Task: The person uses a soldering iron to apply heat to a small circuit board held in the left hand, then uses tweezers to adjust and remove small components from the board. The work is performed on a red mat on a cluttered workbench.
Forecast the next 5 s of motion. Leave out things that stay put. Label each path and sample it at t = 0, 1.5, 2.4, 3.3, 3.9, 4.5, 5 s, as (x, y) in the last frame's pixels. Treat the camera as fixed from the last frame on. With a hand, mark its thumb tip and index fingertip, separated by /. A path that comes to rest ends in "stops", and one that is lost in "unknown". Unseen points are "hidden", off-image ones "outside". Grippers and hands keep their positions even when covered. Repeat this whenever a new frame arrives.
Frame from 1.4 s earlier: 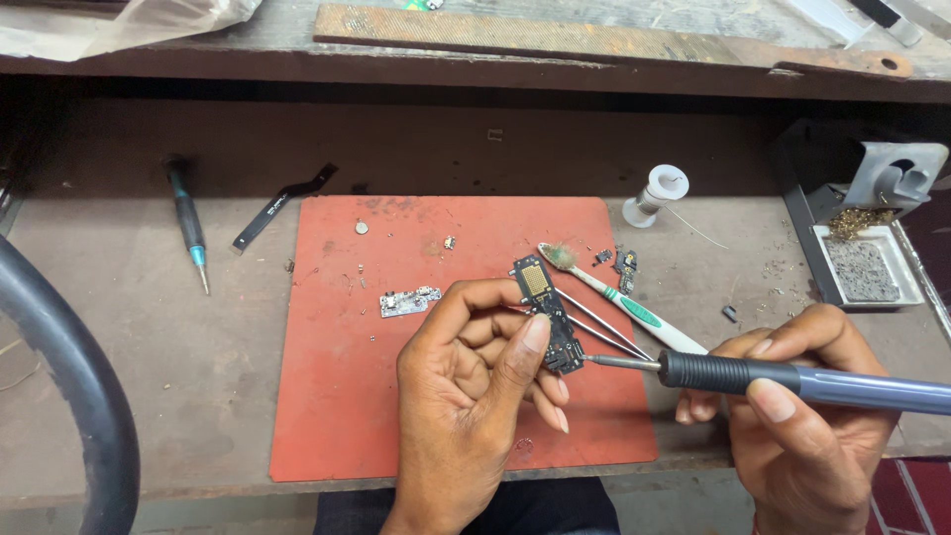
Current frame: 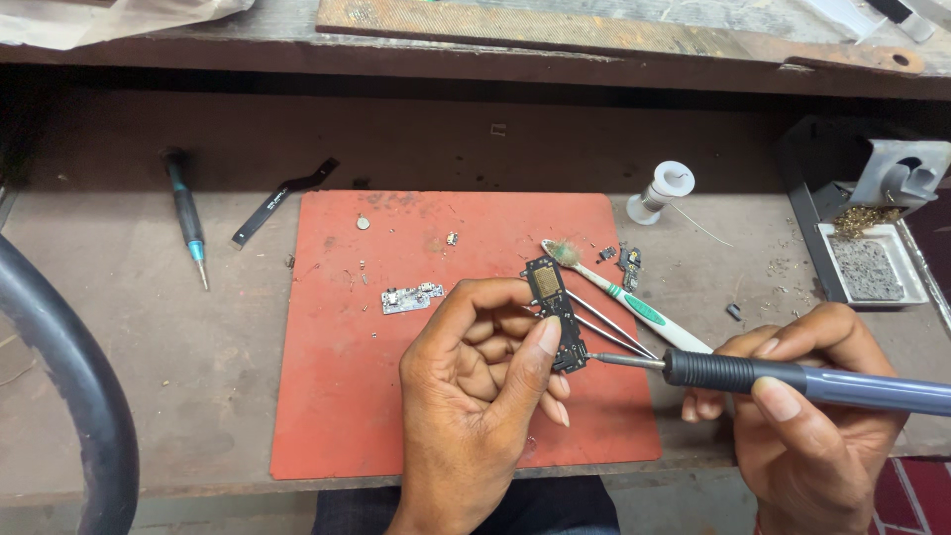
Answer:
left hand: (552, 332)/(547, 298) (558, 336)/(551, 297) (551, 332)/(547, 297) (546, 326)/(530, 297) stops

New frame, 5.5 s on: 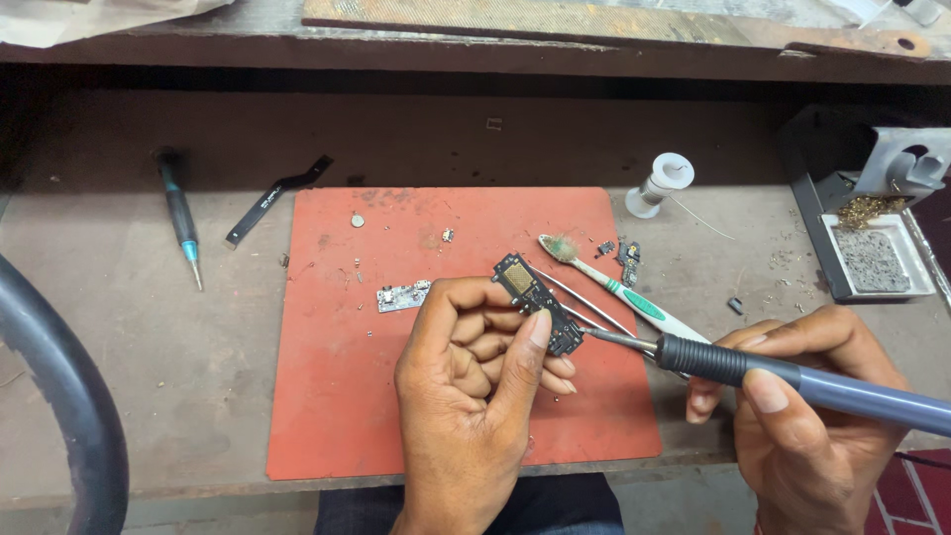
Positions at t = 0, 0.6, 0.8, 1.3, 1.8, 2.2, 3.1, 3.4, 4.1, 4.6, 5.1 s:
right hand: (761, 371)/(757, 357) (762, 369)/(758, 356) (764, 372)/(763, 358) (760, 369)/(757, 355) (772, 376)/(770, 372) (768, 377)/(766, 363) stops

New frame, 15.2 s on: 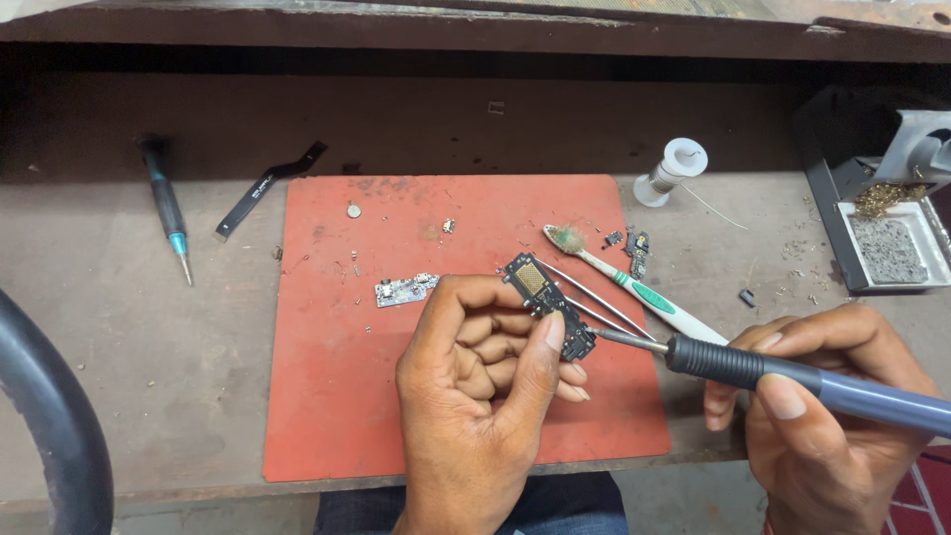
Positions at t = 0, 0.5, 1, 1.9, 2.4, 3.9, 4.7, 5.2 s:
small black circuit board with gold patch: (550, 305) (551, 305) (551, 306) (548, 302) (551, 302) (578, 305) stops
blue soldering iron with black grip: (822, 389) (821, 388) (821, 388) (830, 390) (840, 379) (877, 378) (895, 384) (889, 376)
left hand: (552, 325)/(532, 302) (552, 325)/(531, 302) (553, 327)/(532, 304) (549, 323)/(533, 297) (547, 323)/(535, 287) (564, 332)/(559, 274) (567, 336)/(557, 278) (560, 333)/(546, 278)
right hand: (778, 372)/(773, 357) (776, 369)/(775, 354) (777, 370)/(775, 356) (787, 371)/(784, 357) (798, 360)/(796, 355) (818, 354)/(813, 339) (844, 344)/(826, 348) (830, 349)/(817, 327)

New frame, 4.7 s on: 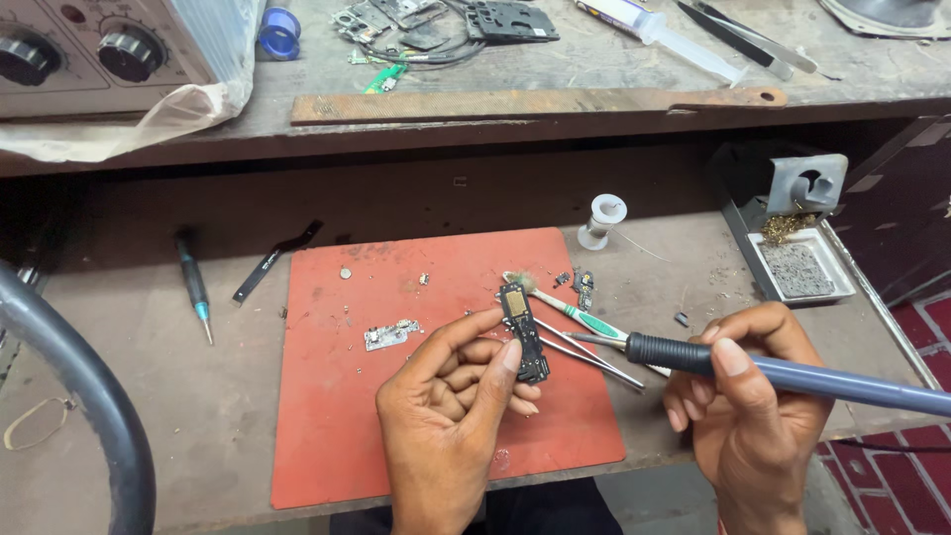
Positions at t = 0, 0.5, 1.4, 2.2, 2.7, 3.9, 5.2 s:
small black circuit board with gold patch: (523, 333) (520, 333) (495, 289) (502, 270) (472, 254) (440, 187) (433, 169)
blue soldering iron with black grip: (765, 373) (765, 339) (780, 280) (750, 282) (750, 299) stops
left hand: (511, 355)/(503, 310) (508, 354)/(496, 311) (480, 321)/(467, 257) (486, 301)/(474, 242) (456, 283)/(449, 234) (428, 229)/(431, 188) (416, 204)/(421, 165)
right hand: (728, 345)/(720, 351) (718, 350)/(713, 334) (810, 325)/(743, 292) (766, 310)/(712, 280) (775, 296)/(707, 285) (548, 167)/(547, 117) (474, 135)/(456, 95)

